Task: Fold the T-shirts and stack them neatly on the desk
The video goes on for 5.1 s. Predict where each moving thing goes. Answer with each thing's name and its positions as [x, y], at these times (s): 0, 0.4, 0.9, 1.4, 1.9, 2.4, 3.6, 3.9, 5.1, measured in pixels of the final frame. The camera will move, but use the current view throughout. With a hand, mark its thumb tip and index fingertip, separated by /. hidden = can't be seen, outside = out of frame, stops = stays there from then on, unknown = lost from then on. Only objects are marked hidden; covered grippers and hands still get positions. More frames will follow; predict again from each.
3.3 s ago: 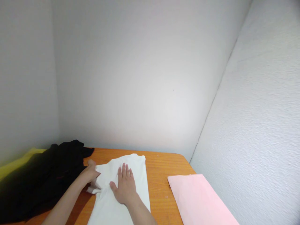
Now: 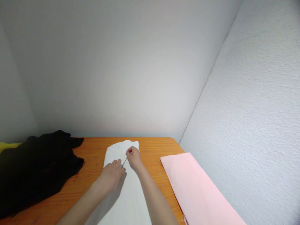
white T-shirt: [124, 187] [124, 187] [121, 186] [121, 185] [118, 202] stops
right hand: [129, 152]/[127, 153] [126, 154]/[126, 154] [125, 154]/[125, 153] [132, 151]/[130, 147] [141, 149]/[141, 150] [124, 155]/[128, 147] [110, 208]/[112, 185] outside/[128, 197] outside/[141, 203]

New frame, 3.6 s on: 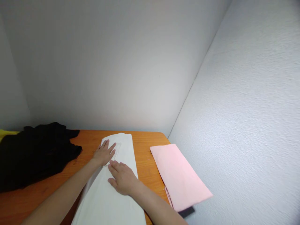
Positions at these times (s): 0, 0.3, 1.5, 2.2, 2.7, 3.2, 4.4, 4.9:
white T-shirt: [112, 178] [112, 178] [112, 178] [112, 178] [112, 178] [112, 178] [112, 178] [111, 205]
left hand: [114, 150]/[115, 143] [113, 158]/[118, 147] [93, 212]/[109, 193] [122, 160]/[127, 155] [125, 159]/[128, 154] [110, 185]/[122, 171] outside unknown
right hand: [108, 180]/[109, 165] [123, 194]/[123, 171] [136, 200]/[133, 172] [118, 189]/[112, 170] outside outside outside outside

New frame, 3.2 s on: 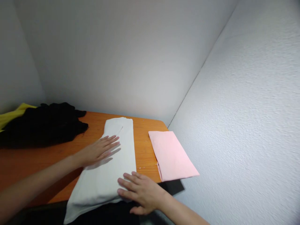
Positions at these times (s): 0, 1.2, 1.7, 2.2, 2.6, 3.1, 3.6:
white T-shirt: [112, 166] [112, 166] [109, 170] [111, 158] [115, 148] [114, 150] [116, 143]
left hand: [109, 154]/[119, 145] [73, 207]/[90, 204] unknown
right hand: [130, 215]/[119, 193] [133, 195]/[118, 192] [125, 199]/[119, 199] [141, 148]/[136, 151] [133, 130]/[134, 133] [134, 131]/[135, 132] [113, 151]/[121, 139]

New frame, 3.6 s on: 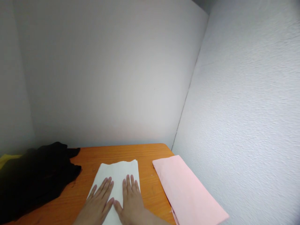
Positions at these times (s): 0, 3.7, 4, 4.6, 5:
white T-shirt: [117, 187] [190, 185] [204, 190] [198, 194] [206, 192]
left hand: [112, 200]/[115, 185] [150, 155]/[147, 152] [173, 162]/[167, 158] unknown
right hand: [114, 203]/[123, 181] [191, 186]/[194, 184] [214, 192]/[217, 187] [214, 198]/[217, 191] [207, 190]/[208, 184]

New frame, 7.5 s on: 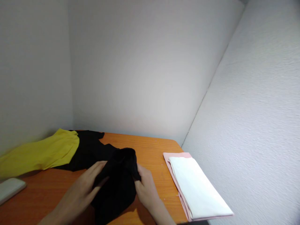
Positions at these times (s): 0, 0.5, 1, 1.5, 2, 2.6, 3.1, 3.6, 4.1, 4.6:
black T-shirt with heart print: [117, 184] [126, 179] [134, 174] [128, 180] [128, 180] [128, 180] [128, 180] [123, 186] [127, 181] [127, 181]

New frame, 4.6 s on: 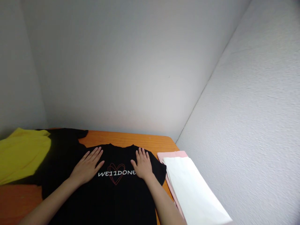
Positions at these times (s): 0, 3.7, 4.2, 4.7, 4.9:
black T-shirt with heart print: [112, 193] [113, 207] [108, 209] [108, 205] [110, 198]
right hand: [132, 160]/[137, 151] [97, 146]/[102, 148] [84, 159]/[85, 161] [89, 196]/[100, 186] [97, 197]/[99, 190]

